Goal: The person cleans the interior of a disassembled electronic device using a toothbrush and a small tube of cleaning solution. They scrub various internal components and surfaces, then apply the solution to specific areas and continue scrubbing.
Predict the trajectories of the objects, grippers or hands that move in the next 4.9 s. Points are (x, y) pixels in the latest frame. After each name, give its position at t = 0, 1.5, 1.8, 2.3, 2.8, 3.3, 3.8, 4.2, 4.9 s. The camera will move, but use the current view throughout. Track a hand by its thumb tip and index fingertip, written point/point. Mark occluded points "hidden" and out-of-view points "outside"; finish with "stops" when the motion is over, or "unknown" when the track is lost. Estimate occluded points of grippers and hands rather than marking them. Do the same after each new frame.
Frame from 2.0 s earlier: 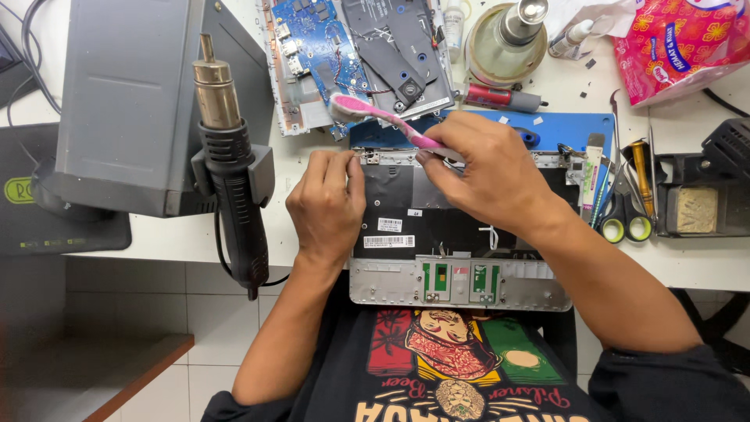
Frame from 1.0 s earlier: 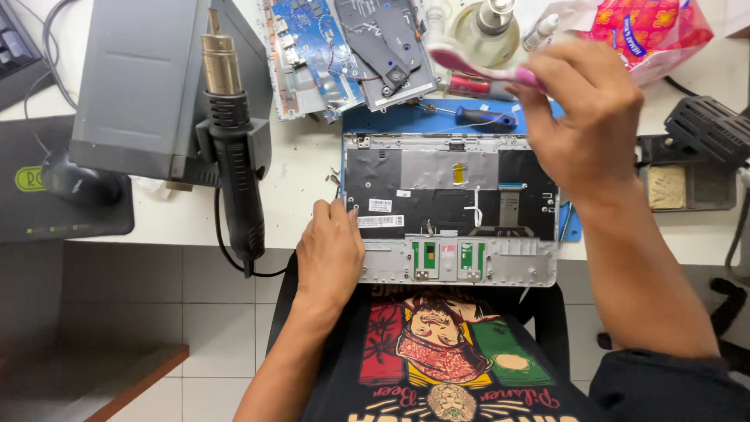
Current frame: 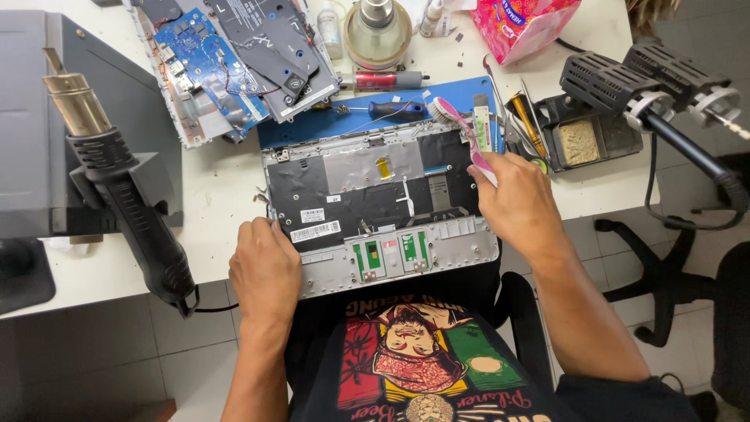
pink and white toothbrush: (470, 138) (473, 121) (455, 130) (323, 191) (278, 181) (278, 186) (275, 179) (339, 162) (394, 175)
left hand: (271, 226)/(272, 230) (275, 216)/(271, 234) (288, 219)/(275, 238) (311, 214)/(301, 195) (319, 218)/(304, 187) (318, 220)/(306, 186) (316, 219)/(303, 188) (319, 220)/(305, 195) (407, 215)/(400, 194)
right hand: (470, 166)/(478, 159) (471, 155)/(486, 170) (466, 164)/(476, 141) (335, 167)/(331, 160) (291, 157)/(292, 151) (298, 161)/(298, 153) (299, 158)/(298, 150) (356, 182)/(353, 161) (484, 131)/(492, 130)

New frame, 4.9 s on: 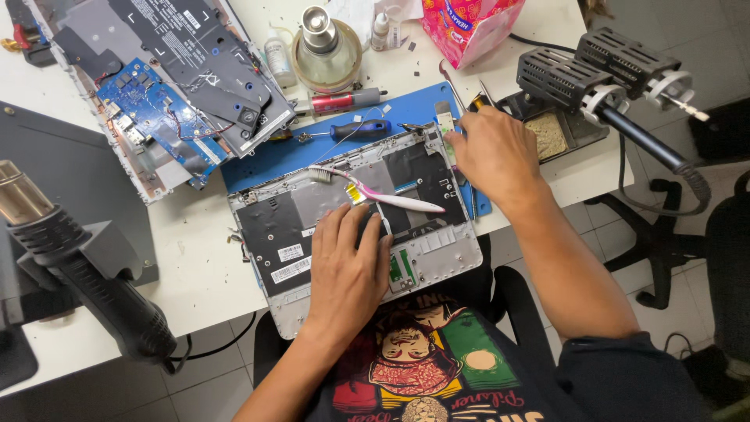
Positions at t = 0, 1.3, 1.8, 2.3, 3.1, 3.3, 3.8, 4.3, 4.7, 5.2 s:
flat metal pry tool with label: (446, 134) (452, 138) (406, 203) (322, 201) (270, 203) (268, 203) (266, 199) stops
left hand: (388, 234)/(378, 215) (389, 235)/(376, 215) (393, 191)/(393, 168) (315, 219)/(301, 198) (304, 245)/(279, 223) stops
right hand: (454, 135)/(462, 132) (451, 127)/(453, 125) (414, 212)/(407, 219) (331, 206)/(311, 184) (280, 207)/(268, 195) (276, 206)/(267, 194) (275, 205)/(264, 193) (276, 200)/(265, 187) stops

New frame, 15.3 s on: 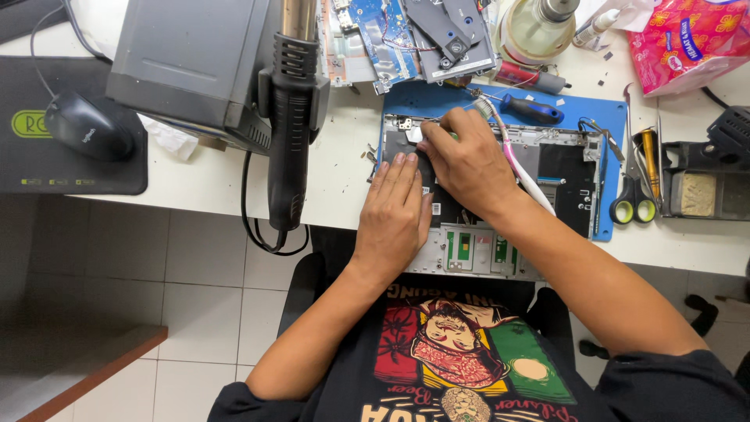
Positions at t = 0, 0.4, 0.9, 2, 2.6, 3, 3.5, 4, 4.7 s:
flat metal pry tool with label: (421, 137) (423, 134) (418, 134) (418, 133) (418, 134) (419, 135) (426, 136) (420, 136) (475, 161)
left hand: (430, 194)/(419, 170) (429, 195)/(418, 170) (429, 195)/(418, 170) (429, 196)/(419, 170) (429, 196)/(419, 170) (430, 196)/(418, 170) (428, 197)/(417, 171) (429, 196)/(418, 171) (405, 176)/(399, 157)
right hand: (421, 138)/(424, 125) (423, 135)/(427, 124) (416, 136)/(423, 125) (420, 135)/(425, 126) (416, 135)/(425, 129) (417, 139)/(422, 126) (416, 140)/(422, 127) (416, 140)/(423, 128) (474, 165)/(476, 151)

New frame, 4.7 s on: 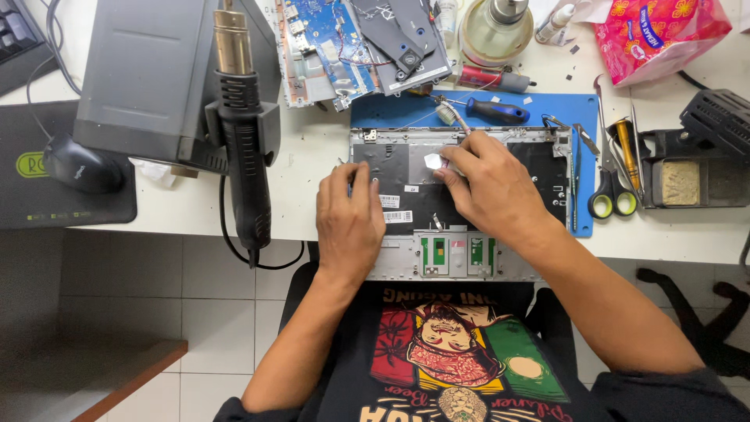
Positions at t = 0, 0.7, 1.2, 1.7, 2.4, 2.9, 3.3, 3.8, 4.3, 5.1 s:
flat metal pry tool with label: (442, 164) (560, 165) (565, 174) (562, 175) (371, 271) (361, 281) (367, 290) (368, 295) stops
left hand: (373, 185)/(367, 166) (353, 172)/(351, 180) (342, 182)/(347, 180) (350, 176)/(348, 185) (346, 216)/(347, 205) (332, 252)/(354, 235) (344, 258)/(358, 244) (351, 256)/(359, 243) stops
right hand: (441, 169)/(442, 154) (555, 171)/(569, 153) (552, 174)/(574, 160) (548, 179)/(571, 160) (362, 276)/(357, 242) (362, 290)/(356, 269) (362, 292)/(351, 271) (355, 287)/(355, 276) stops

